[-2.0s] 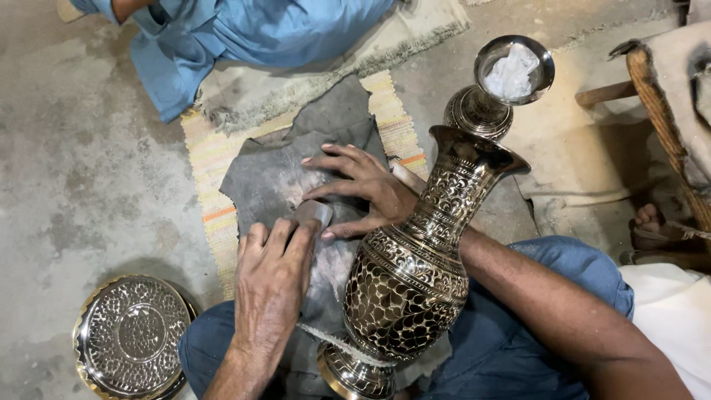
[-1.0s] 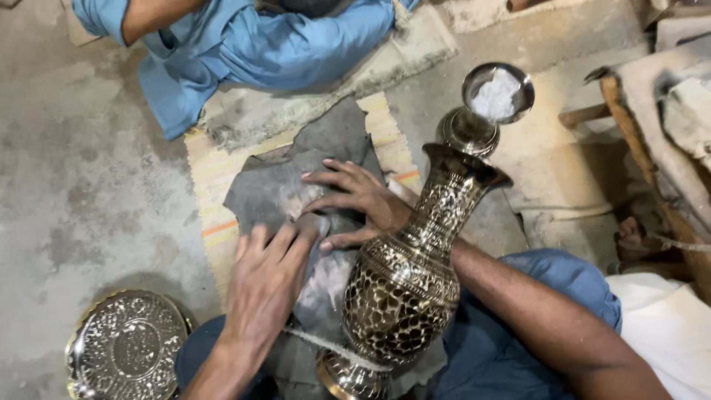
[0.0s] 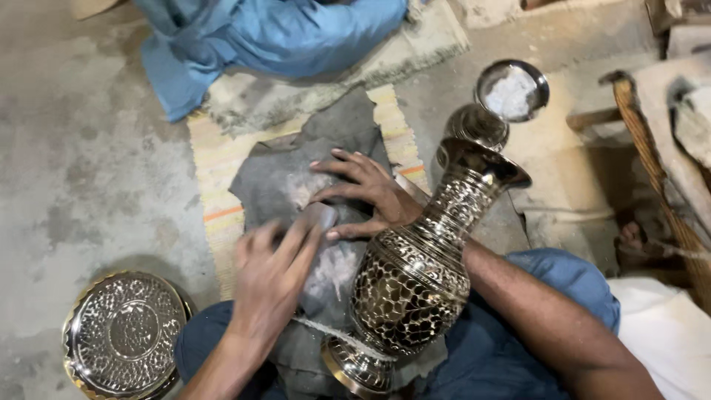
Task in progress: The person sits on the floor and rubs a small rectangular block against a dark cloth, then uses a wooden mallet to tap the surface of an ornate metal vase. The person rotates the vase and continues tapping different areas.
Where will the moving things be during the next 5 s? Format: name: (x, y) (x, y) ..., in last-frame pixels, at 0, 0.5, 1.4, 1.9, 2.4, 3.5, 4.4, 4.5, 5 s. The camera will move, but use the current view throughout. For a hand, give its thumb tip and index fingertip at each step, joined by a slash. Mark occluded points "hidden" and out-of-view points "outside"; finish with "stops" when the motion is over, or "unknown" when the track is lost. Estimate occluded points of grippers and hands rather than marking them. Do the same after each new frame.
small rectangular stone block: (318, 221) (320, 219) (316, 222) (309, 234) (315, 219) (316, 216) (313, 219) (307, 230) (312, 217)
left hand: (307, 257)/(319, 223) (308, 246)/(322, 217) (305, 250)/(307, 230) (299, 280)/(311, 237) (290, 260)/(309, 222) (296, 258)/(315, 227) (298, 264)/(311, 230) (290, 282)/(305, 241) (298, 260)/(309, 226)

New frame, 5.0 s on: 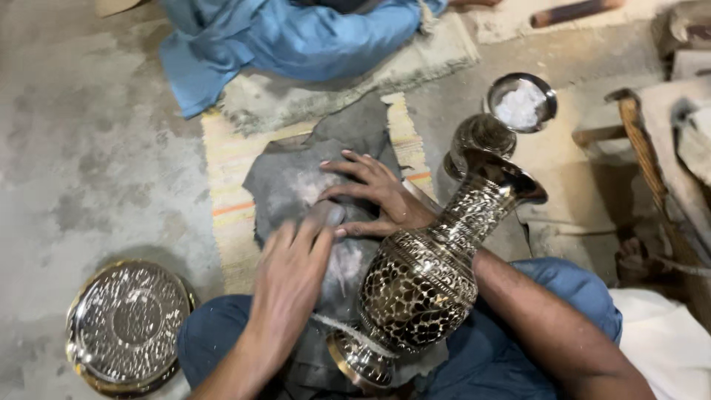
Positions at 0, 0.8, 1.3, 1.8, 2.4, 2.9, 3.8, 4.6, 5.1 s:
large engraved metal vase: (427, 272) (427, 272) (427, 272) (427, 272) (427, 272) (427, 272) (339, 250) (306, 231) (306, 232)
small rectangular stone block: (325, 218) (326, 214) (322, 217) (323, 216) (222, 241) stops
left hand: (309, 259)/(322, 227) (309, 253)/(321, 223) (309, 253)/(321, 228) (315, 234)/(306, 212) (240, 249)/(206, 247) (473, 285)/(411, 213) (336, 290)/(299, 230) (311, 282)/(274, 235) (308, 291)/(273, 250)
right hand: (340, 240)/(324, 197) (338, 239)/(321, 197) (338, 237)/(321, 196) (343, 230)/(326, 165) (303, 189)/(289, 142) (279, 180)/(276, 136) (287, 87)/(271, 62) (341, 254)/(355, 177) (342, 261)/(350, 189)

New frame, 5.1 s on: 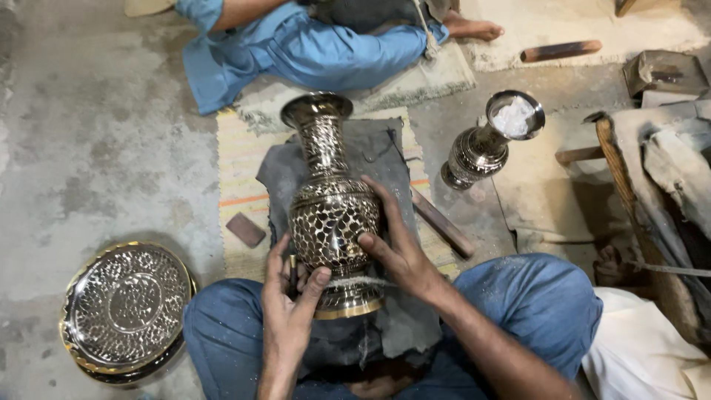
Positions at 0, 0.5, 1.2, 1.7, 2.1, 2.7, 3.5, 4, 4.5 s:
large engraved metal vase: (334, 209) (359, 211) stops
wooden mallet stick: (441, 222) (441, 222) (434, 195) (437, 145) (433, 131) (448, 126) (478, 92) (462, 98) (462, 90)
small metal chisel: (292, 273) (240, 294) (304, 186) (338, 173) (320, 186) (344, 182) (339, 178) stops
left hand: (326, 272)/(292, 237) (260, 276)/(244, 267) (315, 200)/(300, 172) (351, 196)/(333, 173) (336, 189)/(319, 164) (352, 191)/(330, 166) (353, 197)/(333, 176) (353, 193)/(334, 167) (349, 194)/(330, 165)
right hand: (363, 240)/(369, 181) (393, 172)/(394, 151) (409, 175)/(421, 173) (394, 185)/(398, 112) (413, 170)/(411, 117) (409, 149)/(401, 108) (418, 110)/(421, 75) (438, 106)/(440, 84) (432, 122)/(438, 96)

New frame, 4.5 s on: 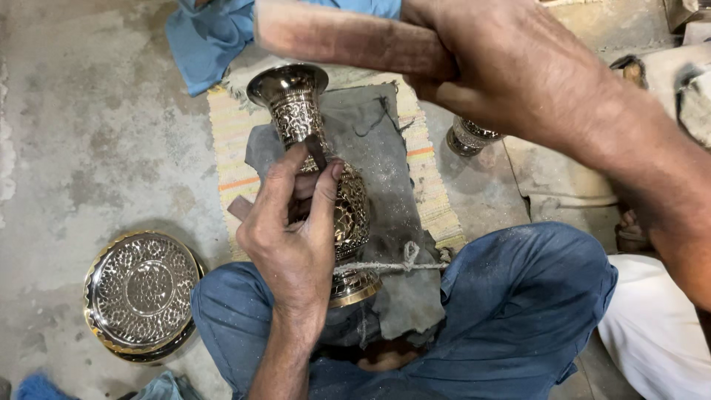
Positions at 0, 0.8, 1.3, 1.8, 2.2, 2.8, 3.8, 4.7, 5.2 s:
wooden mallet stick: (411, 50) (414, 43) (426, 79) (410, 146) (375, 170) (397, 184) (414, 174) (424, 180) (423, 204)
small metal chisel: (317, 153) (320, 162) (286, 186) (305, 232) hidden hidden hidden hidden hidden
left hand: (330, 176)/(305, 146) (332, 181)/(308, 157) (311, 186)/(280, 168) (322, 237)/(296, 217) (329, 241)/(306, 237) (335, 242)/(310, 234) (326, 243)/(305, 234) (326, 250)/(297, 236) (325, 258)/(301, 254)
right hand: (418, 86)/(423, 53) (412, 84)/(418, 48) (431, 98)/(446, 73) (424, 157)/(421, 136) (389, 169)/(356, 139) (381, 187)/(383, 153) (421, 161)/(418, 136) (419, 177)/(426, 148) (422, 195)/(407, 168)

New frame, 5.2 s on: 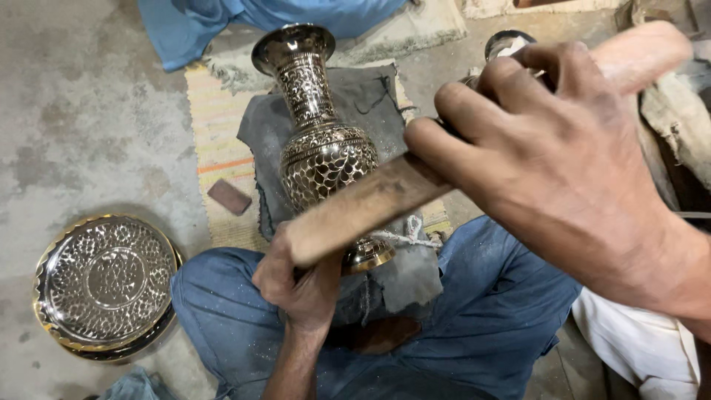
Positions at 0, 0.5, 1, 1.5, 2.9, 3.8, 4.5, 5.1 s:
wooden mallet stick: (439, 169) (408, 166) (397, 160) (410, 148) (421, 151) (417, 159) (385, 161) (364, 143)
left hand: (330, 230)/(305, 226) (334, 230)/(303, 222) (334, 232)/(299, 220) (336, 226)/(306, 218) (340, 232)/(318, 220) (343, 234)/(311, 221) (333, 228)/(302, 221) (330, 219)/(305, 212)
right hand: (448, 154)/(439, 123) (419, 166)/(407, 118) (393, 154)/(376, 108) (423, 139)/(410, 99) (429, 140)/(430, 108) (429, 131)/(416, 109) (404, 151)/(352, 112) (375, 127)/(342, 93)

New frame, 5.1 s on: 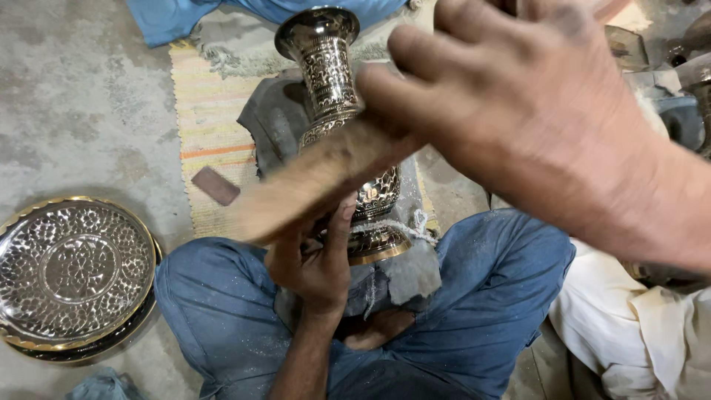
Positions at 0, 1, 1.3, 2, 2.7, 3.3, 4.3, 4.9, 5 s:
wooden mallet stick: (405, 128) (401, 138) (412, 140) (408, 150) (424, 154) (376, 151) (356, 152) (347, 167) (315, 168)
left hand: (344, 208)/(319, 199) (344, 205)/(326, 205) (345, 210)/(321, 201) (340, 221)/(319, 207) (349, 220)/(318, 207) (332, 214)/(308, 215) (325, 209)/(310, 200) (322, 207)/(310, 197) (319, 205)/(311, 200)
right hand: (414, 114)/(394, 75) (413, 131)/(405, 93) (420, 111)/(416, 86) (417, 136)/(415, 104) (448, 126)/(416, 98) (396, 107)/(375, 85) (385, 125)/(355, 85) (367, 138)/(389, 109) (362, 135)/(360, 104)

